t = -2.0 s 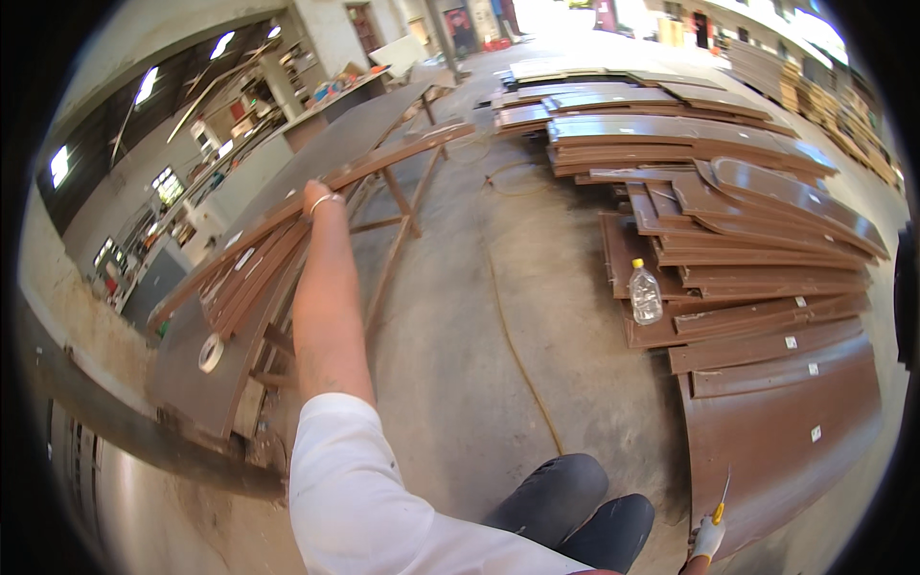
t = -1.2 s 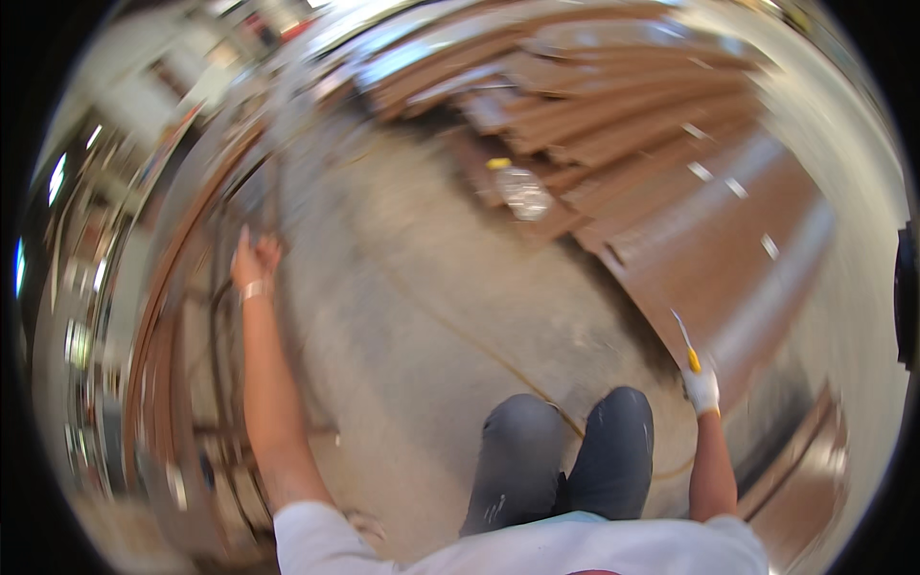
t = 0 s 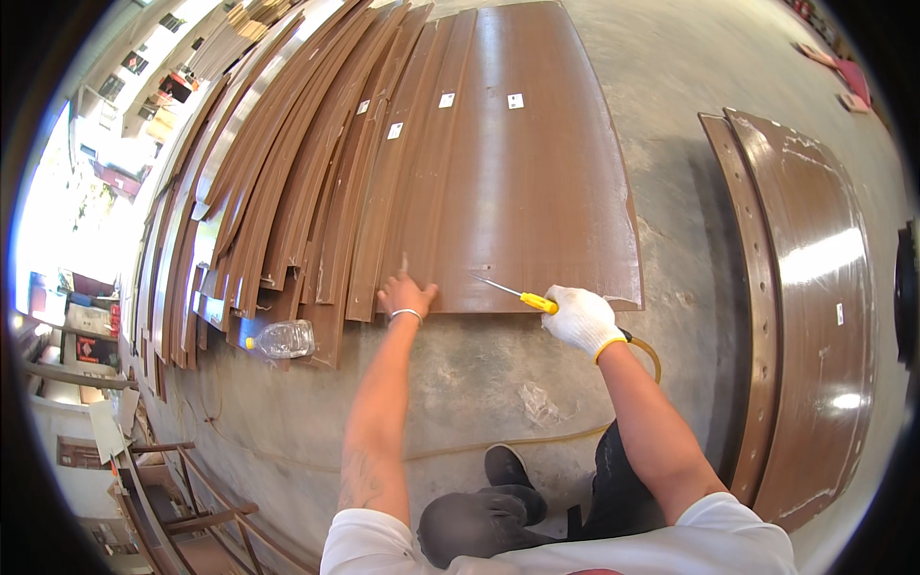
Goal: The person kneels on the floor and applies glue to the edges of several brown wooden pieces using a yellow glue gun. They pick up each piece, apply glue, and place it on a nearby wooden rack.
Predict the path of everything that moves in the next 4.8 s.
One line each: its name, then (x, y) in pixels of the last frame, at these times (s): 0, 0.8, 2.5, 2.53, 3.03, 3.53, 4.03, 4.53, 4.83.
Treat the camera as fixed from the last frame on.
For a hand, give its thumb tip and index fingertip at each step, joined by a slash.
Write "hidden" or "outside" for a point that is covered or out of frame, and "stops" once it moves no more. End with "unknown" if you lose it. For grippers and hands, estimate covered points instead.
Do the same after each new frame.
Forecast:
yellow glue gun with hose: (538, 302) (553, 286) (618, 261) (622, 262) (658, 293) (636, 270) (627, 232) (578, 289) (558, 331)
narrow brown plank with white label: (438, 137) (483, 139) (563, 158) (563, 160) (555, 155) (540, 139) (559, 141) (559, 156) (554, 156)
left hand: (435, 287)/(403, 270) (487, 315)/(459, 278) (551, 286)/(533, 281) (555, 284)/(537, 280) (546, 261)/(530, 254) (513, 265)/(503, 260) (546, 312)/(528, 285) (544, 318)/(507, 290) (503, 292)/(499, 284)
right hand: (549, 318)/(554, 306) (563, 305)/(568, 296) (621, 285)/(621, 277) (625, 286)/(626, 278) (660, 319)/(662, 326) (631, 286)/(639, 297) (620, 241)/(632, 255) (596, 313)/(594, 318) (581, 353)/(582, 354)

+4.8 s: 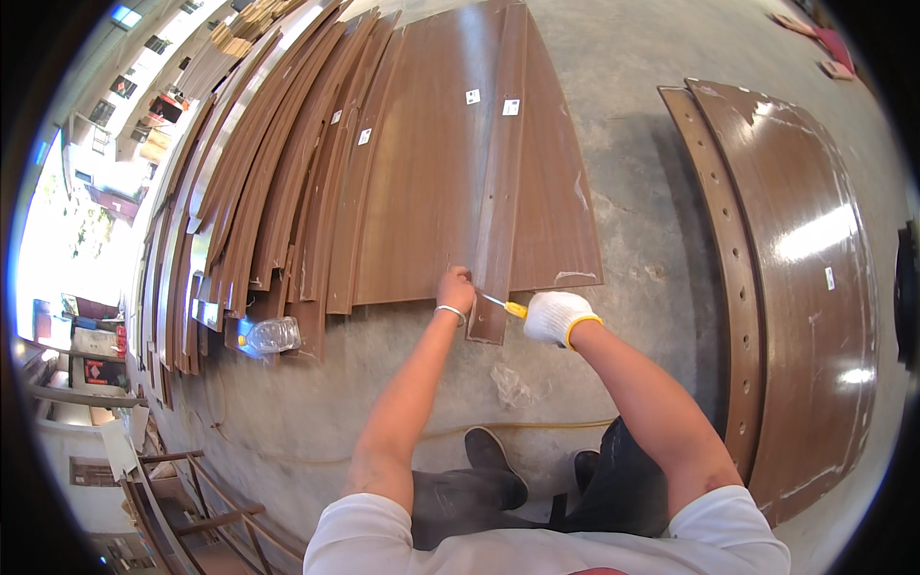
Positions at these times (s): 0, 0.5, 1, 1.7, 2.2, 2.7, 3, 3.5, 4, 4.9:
yellow glue gun with hose: (516, 309) (555, 261) (535, 244) (509, 243) (474, 232) (484, 130) (493, 104) (496, 131) (486, 258) (505, 294)
narrow brown plank with white label: (506, 144) (504, 147) (494, 156) (459, 221) (447, 255) (452, 255) (453, 252) (454, 247) (441, 234) (434, 234)
left hand: (471, 279)/(467, 272) (482, 293)/(472, 305) (463, 321)/(446, 317) (405, 453)/(399, 444) (399, 445)/(401, 452) (417, 432)/(402, 422) (429, 442)/(398, 423) (432, 444)/(404, 438) (424, 415)/(407, 403) (440, 337)/(404, 315)
right hand: (538, 329)/(543, 331) (566, 278)/(573, 282) (546, 260)/(552, 260) (514, 258)/(524, 257) (493, 239)/(499, 239) (491, 153)/(493, 159) (496, 123)/(501, 130) (500, 152)/(506, 156) (491, 270)/(502, 265) (510, 304)/(519, 295)

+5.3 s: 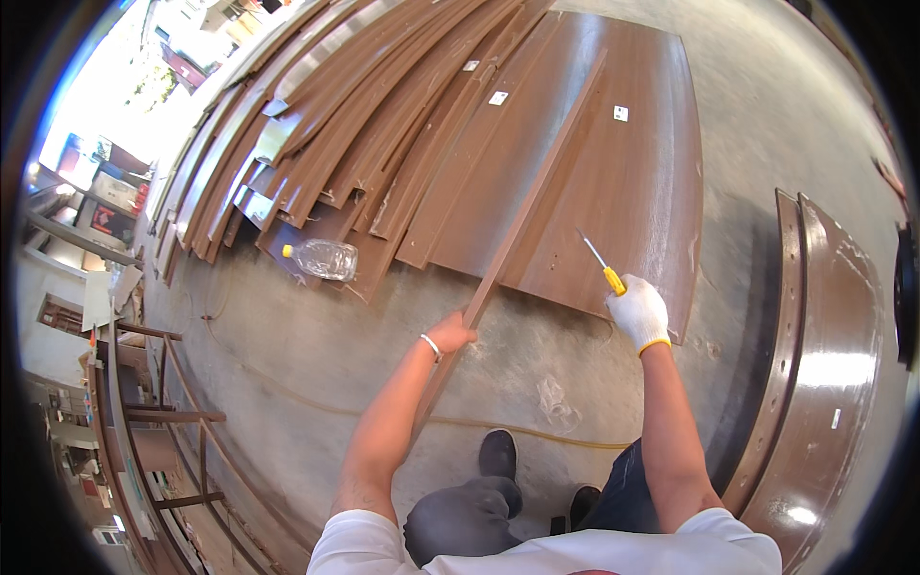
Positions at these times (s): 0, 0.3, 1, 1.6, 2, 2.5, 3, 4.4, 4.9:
yellow glue gun with hose: (614, 280) (607, 268) (592, 246) (565, 253) (581, 262) (592, 270) (590, 260) (655, 318) (574, 282)
narrow brown plank with white label: (529, 208) (507, 243) (150, 430) outside outside (169, 568) (159, 551) hidden hidden
narrow brown plank with white label: (477, 126) (477, 126) (477, 126) (477, 126) (477, 126) (477, 126) (477, 126) (480, 127) (502, 129)
left hand: (480, 333)/(476, 315) (475, 362)/(460, 347) (273, 524)/(242, 510) outside outside (159, 558)/(172, 566) (142, 520)/(154, 532) (451, 247)/(422, 226) (484, 278)/(463, 245)
right hand: (606, 297)/(616, 293) (611, 283)/(614, 274) (595, 261)/(600, 255) (572, 270)/(573, 265) (587, 280)/(589, 275) (597, 286)/(600, 282) (596, 277)/(599, 272) (646, 335)/(649, 331) (572, 293)/(588, 289)

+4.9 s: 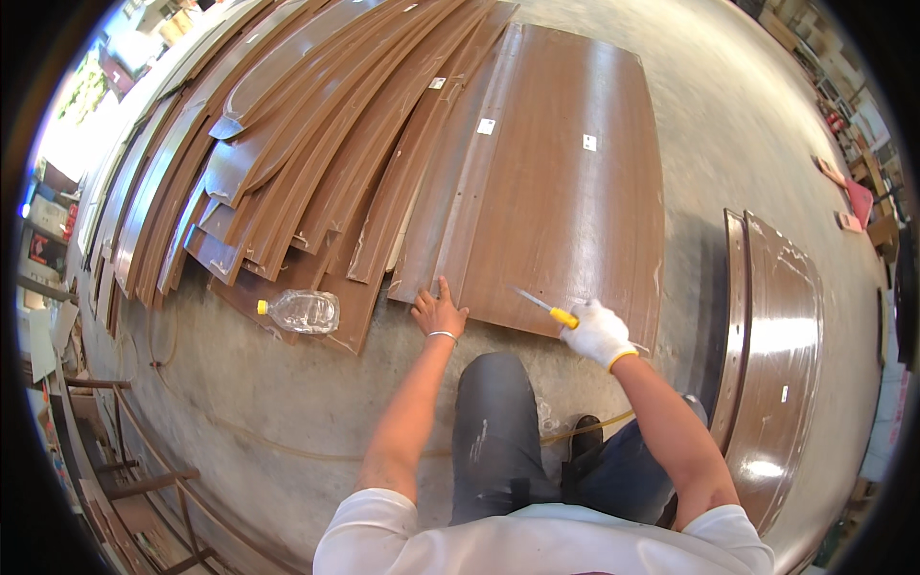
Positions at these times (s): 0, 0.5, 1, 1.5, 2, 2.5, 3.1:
yellow glue gun with hose: (563, 318) (551, 288) (529, 327) (531, 321) (593, 251) (569, 251) (598, 240)
narrow brown plank with white label: (477, 158) (515, 157) (525, 183) (523, 182) (533, 190) (533, 171) (594, 175)
left hand: (463, 310)/(439, 279) (500, 300)/(483, 263) (453, 335)/(425, 311) (486, 327)/(447, 296) (482, 362)/(449, 333) (456, 353)/(451, 348) (525, 342)/(514, 328)
right hand: (564, 328)/(575, 321) (558, 302)/(567, 302) (549, 334)/(552, 335) (551, 327)/(554, 327) (596, 268)/(601, 274) (579, 266)/(581, 273) (600, 256)/(604, 262)

